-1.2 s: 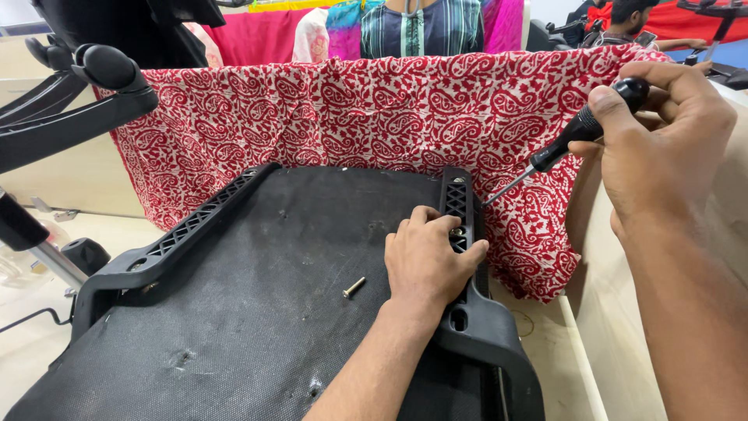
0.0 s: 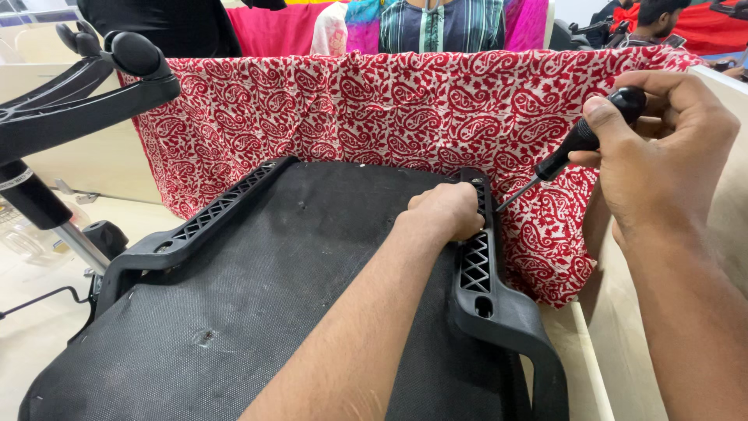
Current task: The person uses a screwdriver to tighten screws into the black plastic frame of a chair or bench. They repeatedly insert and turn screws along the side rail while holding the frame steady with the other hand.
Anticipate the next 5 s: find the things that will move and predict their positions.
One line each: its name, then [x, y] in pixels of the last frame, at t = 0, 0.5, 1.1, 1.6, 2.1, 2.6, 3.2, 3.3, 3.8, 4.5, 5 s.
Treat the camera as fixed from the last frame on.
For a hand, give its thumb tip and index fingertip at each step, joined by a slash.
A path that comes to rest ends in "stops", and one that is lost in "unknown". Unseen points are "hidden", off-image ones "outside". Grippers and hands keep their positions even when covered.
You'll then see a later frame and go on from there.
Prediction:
black-handled screwdriver: [566, 153] [572, 151] [559, 156] [558, 157] [562, 160] [571, 163] [567, 165] [565, 163] [559, 166] [559, 165] [572, 131]
left hand: [474, 222]/[467, 213] [472, 226]/[472, 214] [477, 224]/[477, 216] [478, 220]/[491, 205] [476, 212]/[489, 204] [480, 209]/[488, 185] [474, 220]/[470, 216] [474, 222]/[470, 214] [473, 222]/[480, 197] [462, 219]/[475, 193] [475, 221]/[467, 206]
right hand: [596, 99]/[615, 88] [597, 99]/[618, 87] [578, 109]/[598, 98] [584, 111]/[605, 96] [589, 114]/[611, 98] [593, 115]/[619, 102] [587, 121]/[609, 108] [584, 120]/[606, 107] [576, 123]/[597, 111] [578, 127]/[598, 115] [606, 73]/[649, 38]

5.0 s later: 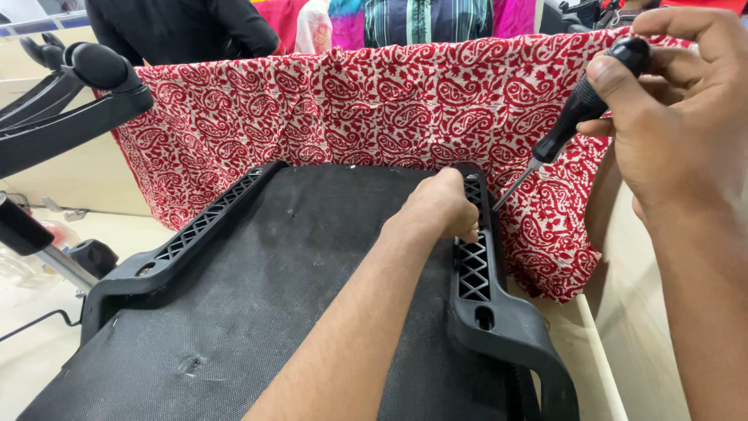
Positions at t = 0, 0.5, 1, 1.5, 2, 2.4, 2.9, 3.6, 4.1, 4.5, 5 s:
black-handled screwdriver: [565, 127] [531, 136] [499, 132] [477, 132] [473, 136] [459, 140] [458, 148] [504, 142] [512, 137] [478, 138] [371, 156]
left hand: [469, 223]/[460, 207] [447, 217]/[451, 205] [449, 229]/[461, 202] [447, 228]/[455, 202] [448, 227]/[454, 204] [448, 226]/[453, 204] [445, 227]/[450, 207] [445, 229]/[454, 210] [456, 233]/[454, 219] [457, 234]/[455, 218] [457, 231]/[441, 223]
right hand: [597, 65]/[641, 24] [552, 73]/[573, 47] [492, 64]/[503, 42] [451, 76]/[460, 50] [458, 81]/[456, 49] [427, 80]/[434, 57] [433, 68]/[428, 64] [495, 52]/[519, 67] [499, 74]/[537, 46] [447, 89]/[473, 55] [330, 157]/[319, 115]

